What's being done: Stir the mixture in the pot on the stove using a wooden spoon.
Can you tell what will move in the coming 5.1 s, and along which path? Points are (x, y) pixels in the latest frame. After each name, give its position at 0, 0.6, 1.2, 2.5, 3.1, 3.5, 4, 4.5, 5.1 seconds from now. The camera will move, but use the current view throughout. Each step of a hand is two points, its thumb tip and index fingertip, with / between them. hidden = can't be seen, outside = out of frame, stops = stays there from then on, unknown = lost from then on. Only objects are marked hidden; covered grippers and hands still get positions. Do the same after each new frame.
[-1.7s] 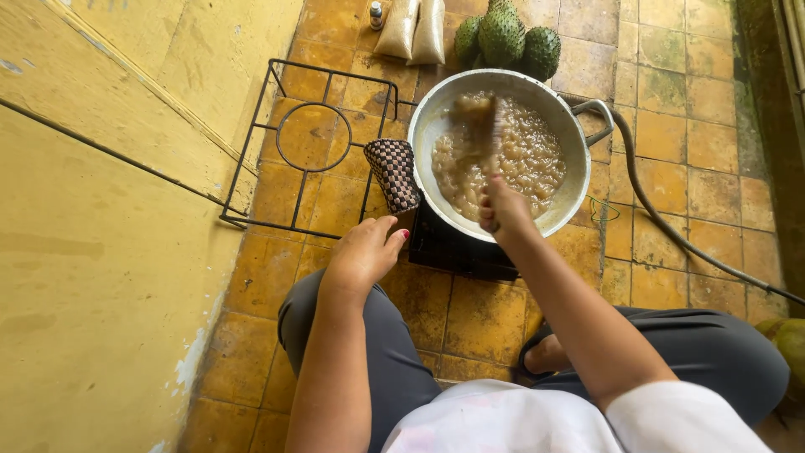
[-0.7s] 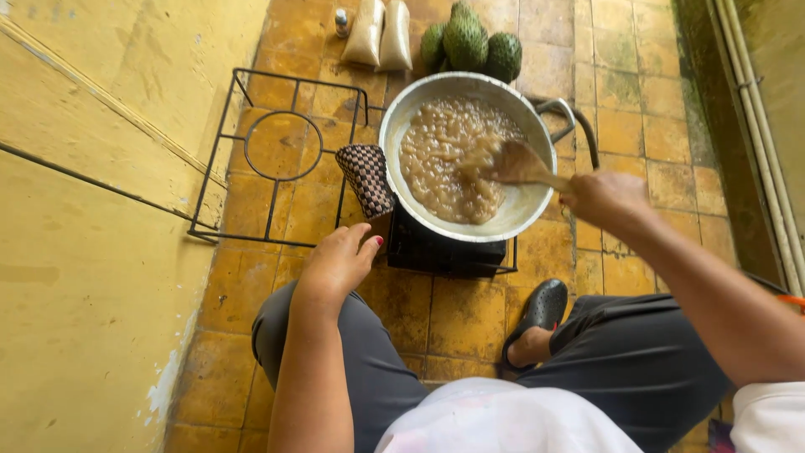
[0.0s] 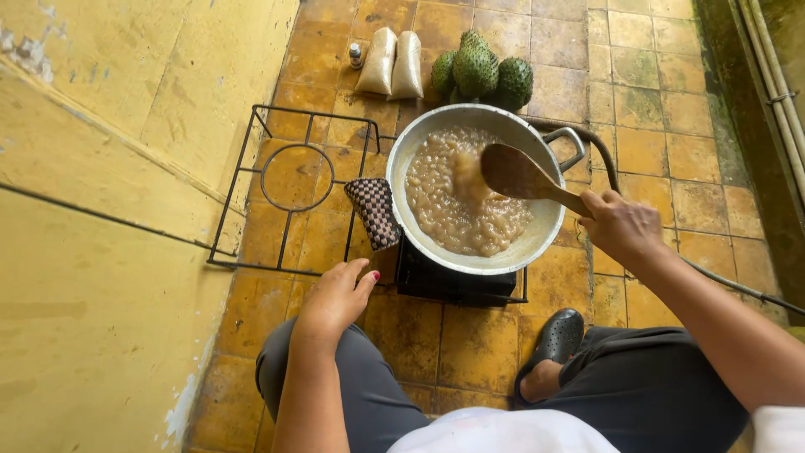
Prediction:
wooden spoon: (541, 187) (516, 156) (469, 143) (532, 218) (438, 226) (460, 168) (496, 245) (450, 245) (499, 170)
right hand: (584, 218)/(585, 197) (567, 161)/(551, 149) (519, 128)/(509, 131) (581, 226)/(586, 227) (487, 276)/(478, 263) (456, 198)/(468, 189) (552, 269)/(551, 268) (501, 284)/(500, 277) (501, 194)/(513, 189)

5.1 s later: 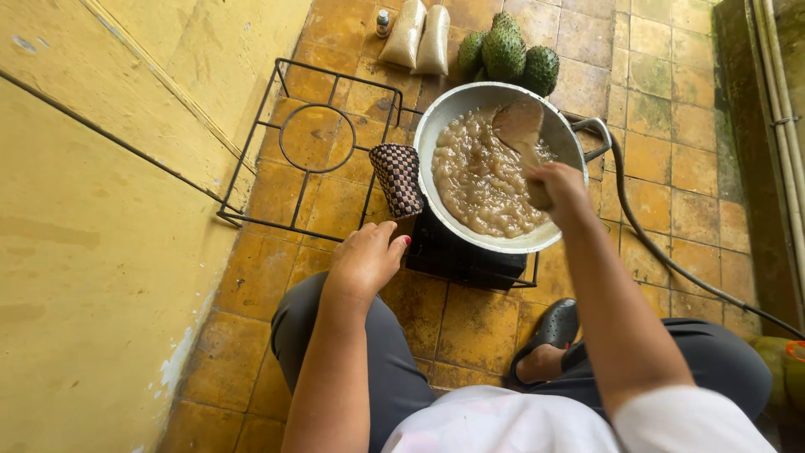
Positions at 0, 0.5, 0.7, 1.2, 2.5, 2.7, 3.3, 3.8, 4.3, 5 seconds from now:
wooden spoon: (528, 151) (533, 231) (533, 231) (533, 231) (583, 213) (568, 222) (556, 221) stops
left hand: (404, 236)/(394, 227) (414, 243)/(404, 232) (408, 248)/(396, 237) (490, 248)/(487, 223) (415, 237)/(412, 217) (412, 234)/(410, 213) (352, 216)/(348, 204) (356, 216)/(352, 204) stops
right hand: (530, 174)/(541, 170) (576, 255)/(571, 240) (672, 245)/(638, 223) (717, 273)/(694, 246) (644, 236)/(646, 225) (623, 245)/(629, 240) (612, 255)/(616, 242) (612, 251)/(619, 244) (614, 251)/(623, 247) (609, 252)/(616, 243)

